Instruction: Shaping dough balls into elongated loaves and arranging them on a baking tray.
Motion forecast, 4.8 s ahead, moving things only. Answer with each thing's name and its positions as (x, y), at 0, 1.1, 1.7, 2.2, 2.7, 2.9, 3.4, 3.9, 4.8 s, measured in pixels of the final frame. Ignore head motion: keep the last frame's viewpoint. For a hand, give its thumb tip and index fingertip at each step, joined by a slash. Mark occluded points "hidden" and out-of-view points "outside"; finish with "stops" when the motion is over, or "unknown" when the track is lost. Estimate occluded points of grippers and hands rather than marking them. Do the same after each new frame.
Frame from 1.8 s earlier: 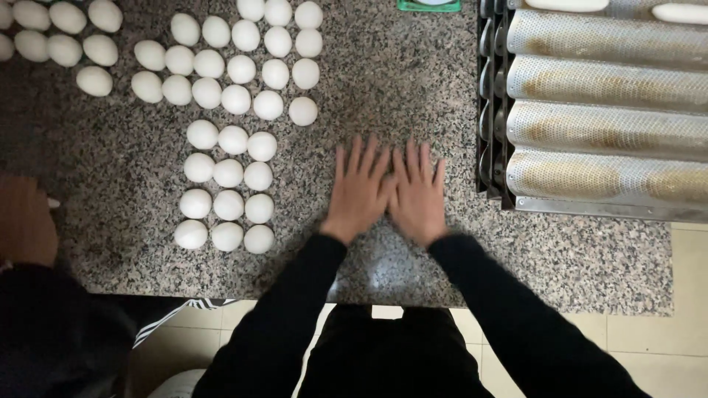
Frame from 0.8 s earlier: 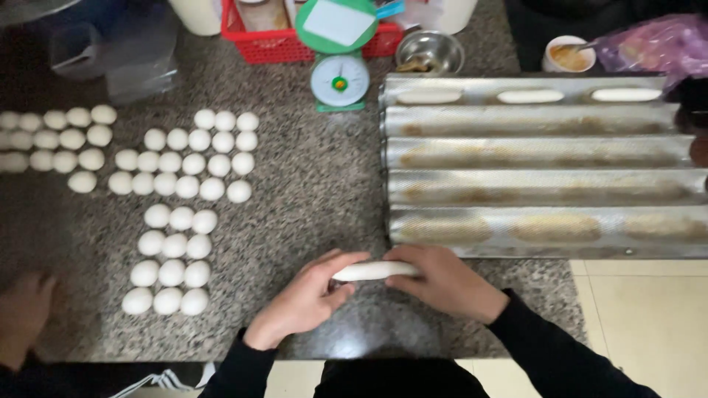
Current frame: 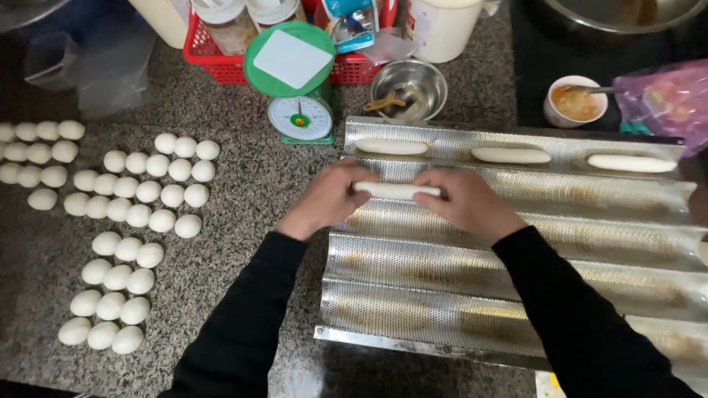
white dough piece: (396, 191) (444, 185) stops
white dough piece: (115, 161) (115, 161) (115, 161) (115, 161) (115, 161) (122, 158) (154, 238) (180, 293) (168, 292)
left hand: (369, 196)/(381, 184) (405, 187)/(418, 175) (249, 217)/(253, 198) (104, 247)/(115, 234) (106, 156)/(110, 166) (121, 152)/(114, 157) (162, 234)/(168, 213) (161, 272)/(182, 278) (164, 283)/(191, 310)
right hand: (413, 200)/(412, 189) (475, 190)/(476, 178) (439, 211)/(439, 186) (191, 304)/(203, 276) (200, 320)/(211, 267) (194, 318)/(207, 266) (187, 253)/(213, 238) (192, 285)/(205, 277) (180, 266)/(182, 305)

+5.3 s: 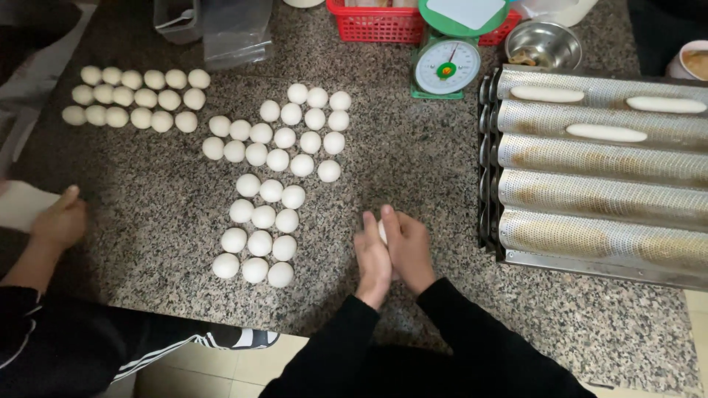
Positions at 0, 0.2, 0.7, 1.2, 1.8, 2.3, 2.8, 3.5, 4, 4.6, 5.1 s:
white dough piece: (383, 232) (403, 243) (396, 216) (392, 222) (391, 216) (392, 220) (392, 220) (392, 227) (391, 228) (391, 230) (393, 235)
left hand: (374, 212)/(401, 239) (395, 216)/(402, 217) (401, 232)/(405, 217) (379, 259)/(384, 234) (393, 247)/(393, 222) (389, 250)/(393, 227) (391, 249)/(394, 225) (392, 261)/(392, 236) stops
right hand: (386, 211)/(386, 238) (418, 200)/(397, 224) (447, 203)/(440, 207) (398, 262)/(394, 237) (393, 243)/(388, 222) (389, 251)/(389, 230) (394, 251)/(392, 228) (394, 260)/(391, 238) (393, 260)/(392, 239) (397, 264)/(394, 241) (400, 263)/(396, 245)

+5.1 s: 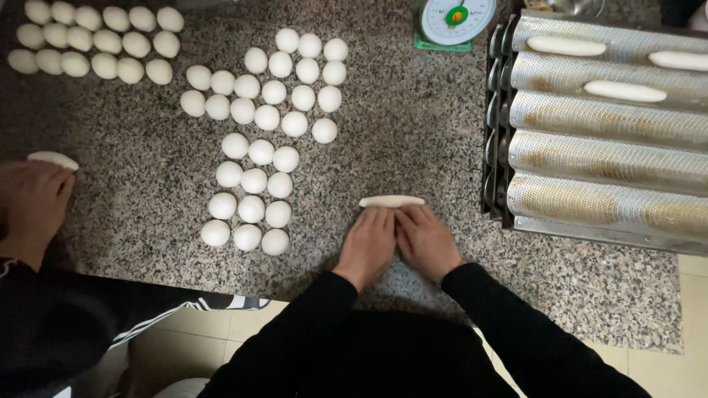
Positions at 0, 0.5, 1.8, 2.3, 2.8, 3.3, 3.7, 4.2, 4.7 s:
white dough piece: (392, 201) (392, 213) (388, 199) (393, 226) (401, 246) (395, 199) (402, 247) (400, 245) (401, 203)
left hand: (391, 232)/(390, 207) (391, 246)/(393, 225) (399, 185)/(388, 152) (391, 202)/(385, 171) (407, 277)/(399, 236) (413, 164)/(398, 136) (411, 280)/(403, 244) (407, 264)/(405, 223) (414, 170)/(401, 145)
right hand: (399, 230)/(394, 212) (397, 248)/(393, 227) (379, 183)/(390, 151) (388, 201)/(405, 171) (397, 273)/(400, 241) (393, 162)/(406, 135) (398, 274)/(399, 244) (399, 248)/(403, 217) (402, 165)/(419, 143)

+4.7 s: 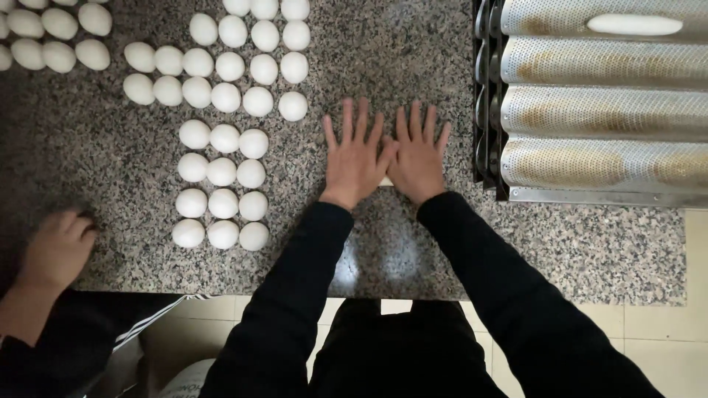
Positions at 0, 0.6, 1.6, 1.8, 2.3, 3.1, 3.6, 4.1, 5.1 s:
white dough piece: (386, 180) (384, 227) outside outside outside outside stops
white dough piece: (202, 29) (202, 29) (202, 29) (202, 29) (202, 29) (202, 29) (202, 29) (202, 29) (326, 109)
left hand: (396, 143)/(380, 115) (367, 244)/(368, 209) outside outside outside (677, 87)/(685, 50) (407, 167)/(403, 148) (220, 88)/(221, 81) (320, 103)/(323, 80)
right hand: (384, 138)/(400, 110) (401, 248)/(400, 212) outside outside outside outside (486, 204)/(468, 189) (349, 207)/(340, 150) (345, 127)/(348, 114)

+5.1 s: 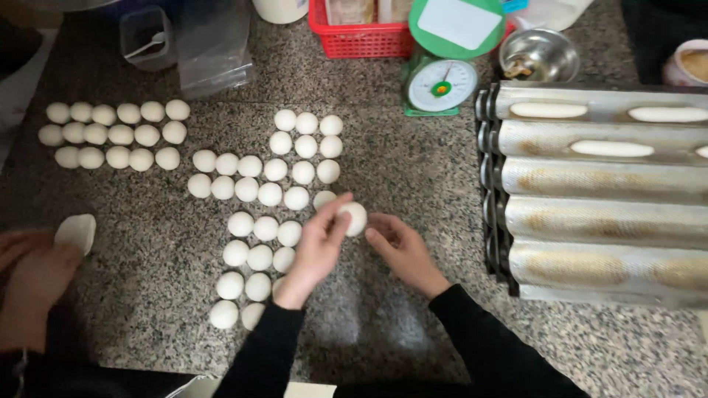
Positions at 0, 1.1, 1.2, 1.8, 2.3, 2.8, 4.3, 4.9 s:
white dough piece: (352, 219) (459, 257) (456, 258) (412, 256) (418, 208) (394, 250) stops
left hand: (346, 213)/(350, 193) (449, 263)/(448, 262) (449, 269)/(452, 281) (391, 240)/(419, 270) (403, 223)/(410, 217) (401, 285)/(402, 261) (395, 285)/(394, 258) (395, 287)/(393, 262)
right hand: (366, 230)/(368, 216) (487, 233)/(463, 272) (490, 235)/(469, 278) (398, 245)/(404, 264) (477, 226)/(450, 224) (397, 268)/(395, 254) (396, 281)/(390, 261) (397, 286)/(391, 267)

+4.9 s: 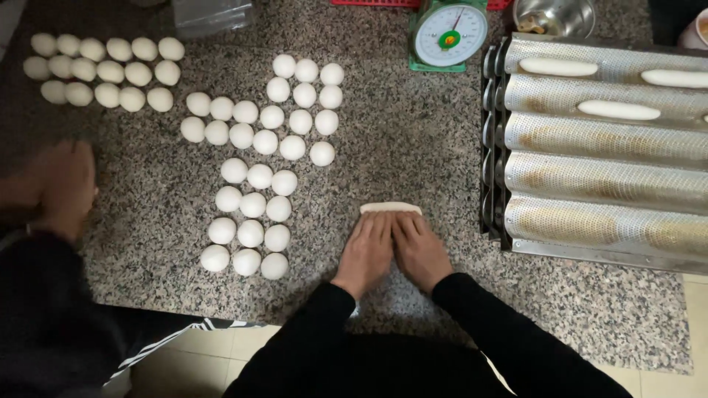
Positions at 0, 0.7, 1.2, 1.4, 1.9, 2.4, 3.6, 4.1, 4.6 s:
white dough piece: (391, 208) (390, 209) (390, 213) (391, 210) (390, 217) (386, 216) (393, 275) (384, 214) (395, 258)
left hand: (390, 240)/(390, 215) (389, 240)/(390, 216) (385, 248)/(388, 223) (389, 247)/(389, 220) (386, 250)/(389, 227) (385, 244)/(387, 219) (403, 321)/(387, 279) (398, 176)/(388, 146) (404, 267)/(386, 226)
right hand: (392, 240)/(387, 221) (391, 243)/(387, 219) (392, 251)/(388, 225) (393, 249)/(390, 223) (389, 255)/(385, 228) (402, 245)/(396, 221) (385, 312)/(385, 278) (384, 177)/(395, 149) (389, 260)/(398, 234)

